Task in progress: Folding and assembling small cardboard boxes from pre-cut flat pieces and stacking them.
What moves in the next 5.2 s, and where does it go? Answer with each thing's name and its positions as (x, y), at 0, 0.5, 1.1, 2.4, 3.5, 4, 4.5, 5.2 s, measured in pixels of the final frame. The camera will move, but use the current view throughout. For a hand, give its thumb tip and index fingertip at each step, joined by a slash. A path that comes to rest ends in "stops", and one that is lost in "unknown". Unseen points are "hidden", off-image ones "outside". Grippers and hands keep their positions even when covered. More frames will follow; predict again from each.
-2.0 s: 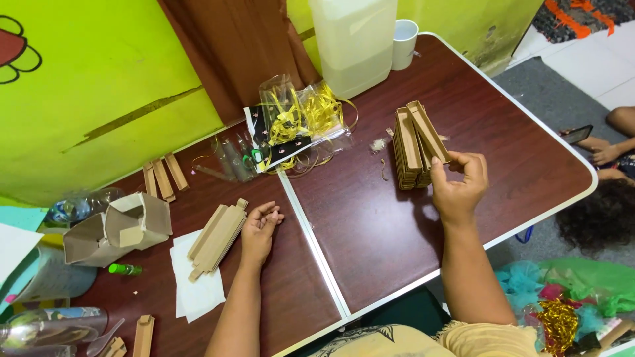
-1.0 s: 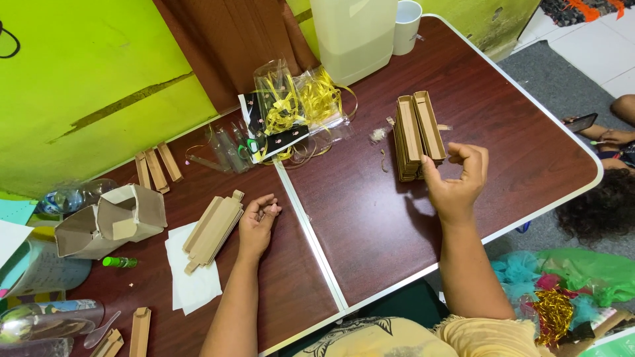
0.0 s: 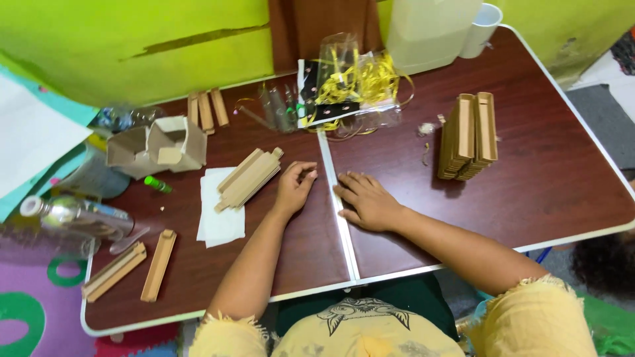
pre-cut cardboard box blank with tabs: (250, 178) (250, 178) (244, 177) (246, 180) (324, 155) (339, 156) (330, 165) (321, 167)
left hand: (313, 172)/(316, 164) (286, 165)/(281, 159) (274, 167)/(269, 164) (266, 167)/(267, 161) (332, 183)/(334, 187) (318, 177)/(308, 154) (326, 175)/(325, 169) (319, 170)/(320, 170)
right hand: (338, 212)/(334, 189) (329, 196)/(326, 176) (336, 197)/(332, 177) (338, 198)/(334, 178) (355, 168)/(350, 146) (351, 166)/(348, 152) (342, 176)/(338, 162) (344, 170)/(342, 154)

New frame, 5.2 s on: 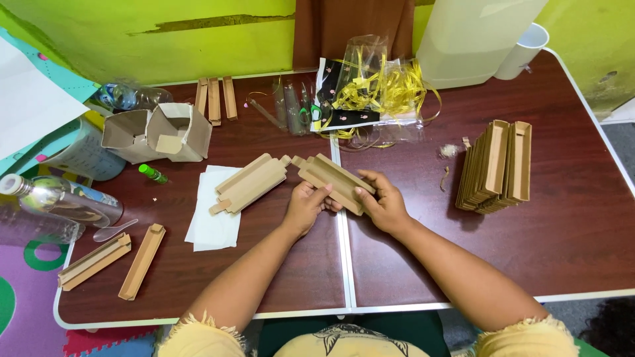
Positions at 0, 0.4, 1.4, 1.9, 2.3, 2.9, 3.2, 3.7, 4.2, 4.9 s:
left hand: (332, 185)/(332, 184) (327, 182)/(330, 180) (333, 181)/(338, 178) (336, 185)/(342, 180) (336, 185)/(335, 171) (325, 183)/(298, 159) (340, 192)/(338, 190) (340, 194)/(336, 194) (333, 194)/(335, 193) (323, 192)/(322, 190)
right hand: (359, 189)/(359, 171) (347, 200)/(349, 185) (345, 205)/(348, 193) (353, 198)/(355, 193) (355, 196)/(357, 192) (355, 187)/(361, 188) (352, 191)/(357, 194) (350, 199)/(355, 199) (353, 196)/(361, 194) (366, 188)/(366, 189)

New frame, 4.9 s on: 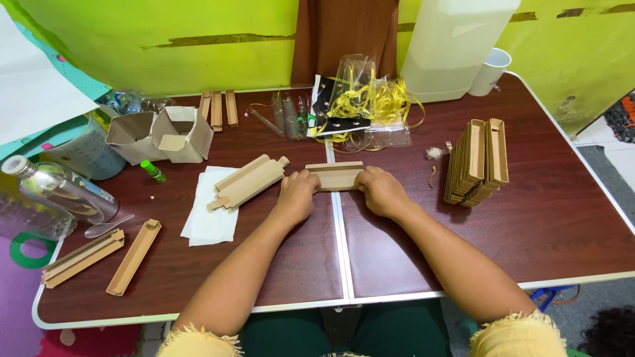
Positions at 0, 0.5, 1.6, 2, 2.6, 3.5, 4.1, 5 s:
pre-cut cardboard box blank with tabs: (334, 177) (337, 180) (339, 200) (340, 204) (340, 205) (339, 198) (342, 211) (338, 197)
left hand: (318, 192)/(317, 191) (325, 193)/(321, 193) (326, 193)/(327, 187) (330, 194)/(327, 193) (326, 193)/(324, 192) (325, 192)/(324, 191) (334, 198)/(331, 198) (323, 182)/(318, 179)
right hand: (359, 186)/(359, 187) (353, 186)/(358, 184) (351, 192)/(351, 190) (348, 197)/(350, 194) (348, 197)/(361, 195) (353, 195)/(365, 184) (346, 201)/(350, 200) (351, 192)/(360, 191)

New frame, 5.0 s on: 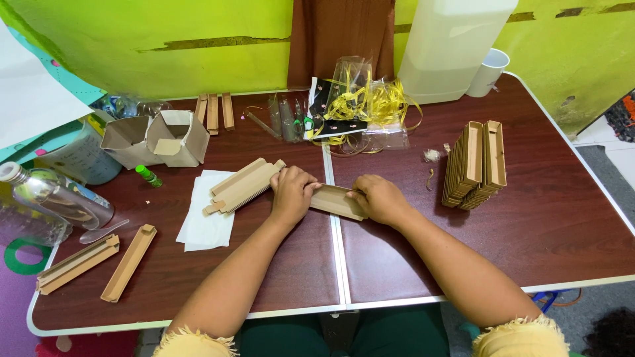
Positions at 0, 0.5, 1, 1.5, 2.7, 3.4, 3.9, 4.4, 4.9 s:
pre-cut cardboard box blank with tabs: (335, 200) (333, 179) (339, 185) (335, 191) (329, 182) (328, 185) (326, 186) stops
left hand: (320, 185)/(315, 183) (322, 181)/(299, 160) (328, 184)/(314, 163) (333, 185)/(326, 179) (330, 184)/(330, 177) (331, 186)/(329, 183) (328, 185)/(325, 187) (324, 181)/(323, 186) (332, 187)/(324, 184)
right hand: (348, 195)/(357, 194) (356, 177)/(360, 178) (349, 188)/(350, 178) (347, 188)/(343, 184) (339, 200)/(334, 190) (339, 198)/(337, 193) (340, 201)/(337, 195) (344, 195)/(346, 182) (345, 197)/(343, 189)

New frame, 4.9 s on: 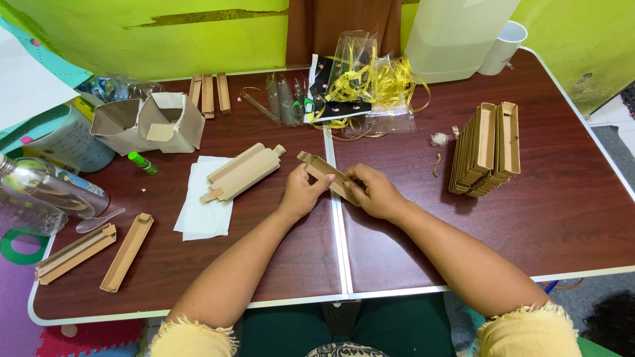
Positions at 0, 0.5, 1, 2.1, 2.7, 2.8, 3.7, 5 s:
left hand: (334, 174)/(326, 171) (335, 176)/(328, 172) (336, 175)/(327, 172) (321, 168)/(318, 163) (321, 167)/(318, 161) (320, 168)/(319, 159) stops

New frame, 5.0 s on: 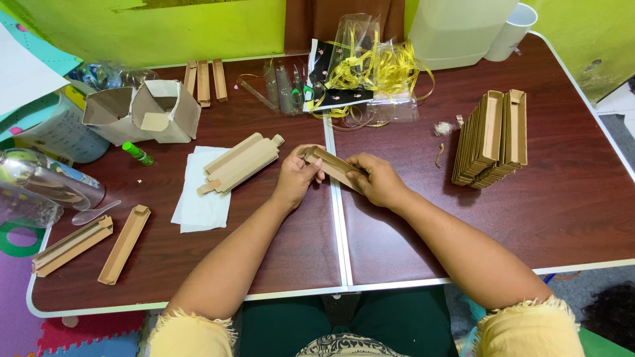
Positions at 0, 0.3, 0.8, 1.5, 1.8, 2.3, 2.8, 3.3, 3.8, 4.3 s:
pre-cut cardboard box blank with tabs: (336, 169) (336, 169) (335, 171) (334, 170) (334, 169) (332, 167) (329, 160) (326, 158) (320, 158) (316, 154)
right hand: (348, 173)/(346, 164) (347, 173)/(346, 164) (346, 175)/(344, 166) (341, 190)/(343, 168) (344, 188)/(344, 170) (344, 183)/(343, 169) (345, 176)/(339, 165) (345, 176)/(342, 164) (346, 174)/(350, 155) (352, 164)/(358, 163)

